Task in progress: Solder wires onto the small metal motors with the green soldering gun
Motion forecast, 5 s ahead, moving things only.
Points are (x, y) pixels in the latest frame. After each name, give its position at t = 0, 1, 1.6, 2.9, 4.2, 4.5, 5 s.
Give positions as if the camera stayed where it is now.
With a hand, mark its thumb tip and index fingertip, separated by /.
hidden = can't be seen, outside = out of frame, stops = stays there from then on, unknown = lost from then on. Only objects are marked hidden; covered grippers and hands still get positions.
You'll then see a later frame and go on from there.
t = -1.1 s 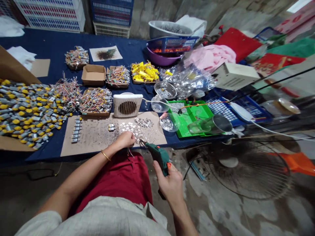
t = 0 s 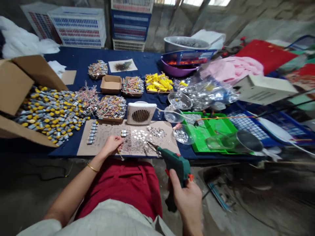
green soldering gun: (176, 165) (159, 150) (145, 145) (134, 157) (152, 155) (153, 155) (146, 130)
left hand: (124, 139)/(124, 142) (118, 142)/(119, 144) (118, 136)/(120, 138) (117, 137)/(119, 138) (117, 139)/(118, 135) (120, 141)/(120, 142) (119, 134)/(119, 136)
right hand: (171, 169)/(170, 177) (155, 155)/(158, 169) (143, 150)/(145, 157) (138, 164)/(134, 150) (149, 162)/(148, 161) (151, 162)/(151, 167) (144, 134)/(150, 144)

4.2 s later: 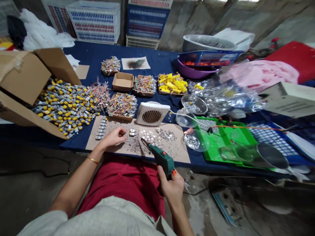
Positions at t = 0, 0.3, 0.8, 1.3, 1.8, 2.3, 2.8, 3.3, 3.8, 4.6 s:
green soldering gun: (163, 159) (164, 159) (158, 133) (156, 130) (153, 128) (169, 141) (171, 149) (178, 150) (170, 151) (163, 148)
small metal motor with yellow cap: (132, 134) (132, 134) (132, 134) (132, 134) (132, 134) (132, 134) (132, 134) (130, 119) (132, 141) (130, 142)
left hand: (126, 138)/(127, 134) (129, 140)/(129, 141) (129, 133)/(128, 135) (128, 133)/(128, 135) (128, 133)/(128, 135) (128, 133)/(128, 135) (129, 138)/(129, 133) (127, 119)/(125, 120) (130, 141)/(128, 143) (125, 140)/(126, 141)
right hand: (159, 166)/(158, 164) (162, 166)/(161, 171) (156, 136)/(161, 147) (155, 134)/(163, 143) (152, 133)/(160, 140) (167, 146)/(169, 158) (170, 152)/(168, 163) (175, 153)/(174, 161) (169, 155)/(167, 163) (161, 153)/(163, 166)

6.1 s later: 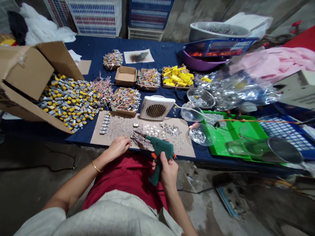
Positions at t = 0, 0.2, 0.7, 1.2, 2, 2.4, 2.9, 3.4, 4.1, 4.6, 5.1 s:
green soldering gun: (161, 147) (157, 142) (150, 137) (163, 139) (160, 137) (157, 134) (171, 139) (170, 140) (177, 143) (181, 143) (183, 137)
left hand: (130, 144)/(130, 146) (132, 145)/(133, 147) (129, 140)/(131, 142) (130, 135)/(130, 136) (130, 135)/(130, 137) (130, 136)/(130, 137) (130, 136)/(130, 137) (130, 135)/(130, 137) (133, 140)/(130, 139) (128, 92)/(124, 93) (125, 84)/(124, 87)
right hand: (161, 152)/(156, 158) (162, 144)/(153, 143) (156, 138)/(147, 138) (162, 143)/(167, 156) (158, 142)/(166, 154) (155, 140)/(165, 151) (169, 142)/(172, 154) (167, 144)/(169, 154) (176, 146)/(172, 150) (181, 143)/(178, 146) (182, 139)/(180, 143)

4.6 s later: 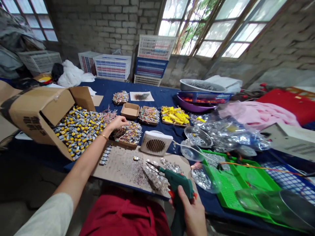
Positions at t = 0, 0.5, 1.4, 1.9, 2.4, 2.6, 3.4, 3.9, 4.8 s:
green soldering gun: (178, 184) (180, 178) (175, 179) (180, 186) (189, 197) (187, 197) (186, 196) (180, 188) (196, 189)
thin red and white wire lead: hidden hidden hidden hidden (94, 126) (95, 128) (125, 170) (131, 171) (139, 190)
left hand: (130, 126)/(126, 126) (127, 118)/(126, 120) (106, 127)/(107, 127) (104, 116)/(104, 117) (96, 128)/(96, 128) (94, 128)/(94, 129) (125, 166)/(125, 165) (131, 171)/(130, 172) (143, 179)/(142, 180)
right hand: (177, 184)/(176, 188) (178, 180)/(178, 185) (172, 181)/(173, 184) (179, 186)/(177, 188) (185, 197)/(183, 193) (186, 199)/(184, 194) (187, 198)/(183, 200) (181, 187)/(172, 189) (194, 191)/(187, 194)

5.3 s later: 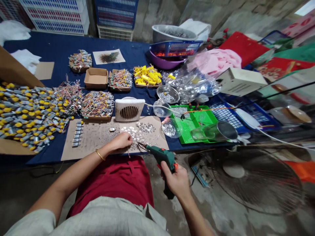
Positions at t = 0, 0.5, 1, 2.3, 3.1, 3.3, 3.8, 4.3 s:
green soldering gun: (163, 156) (158, 156) (156, 155) (160, 157) (161, 156) (165, 155) (156, 153) (153, 149)
thin red and white wire lead: (128, 151) (129, 151) (129, 151) (129, 151) (128, 150) (121, 151) (120, 152) (119, 150)
left hand: (130, 142)/(130, 145) (130, 142)/(130, 144) (131, 142)/(130, 144) (130, 142)/(129, 145) (129, 142)/(129, 144) (121, 140)/(121, 143) (119, 143)/(118, 143) (118, 142)/(117, 144)
right hand: (161, 161)/(161, 167) (155, 161)/(154, 164) (152, 159)/(152, 160) (157, 161)/(157, 165) (158, 162)/(159, 165) (161, 159)/(160, 168) (154, 154)/(152, 164) (154, 148)/(149, 158)

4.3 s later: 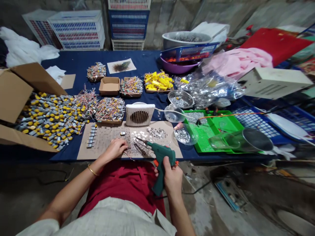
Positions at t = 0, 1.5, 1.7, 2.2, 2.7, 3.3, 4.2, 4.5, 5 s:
green soldering gun: (163, 155) (171, 159) (171, 159) (170, 158) (168, 157) (166, 157) (177, 161) (177, 162) (169, 152)
thin red and white wire lead: (128, 155) (139, 159) (139, 160) (140, 160) (140, 160) (140, 160) (139, 159) (140, 159) (125, 158)
left hand: (127, 146)/(127, 148) (141, 145)/(140, 148) (140, 145)/(140, 148) (139, 145)/(140, 148) (140, 146)/(140, 149) (140, 146)/(140, 148) (140, 146)/(140, 149) (141, 146)/(140, 149) (115, 143)/(115, 145)
right hand: (164, 154)/(159, 164) (169, 162)/(170, 173) (168, 162)/(168, 168) (167, 161)/(167, 166) (165, 161)/(166, 165) (163, 162)/(164, 164) (173, 165)/(172, 172) (173, 165)/(172, 172) (168, 156)/(167, 167)

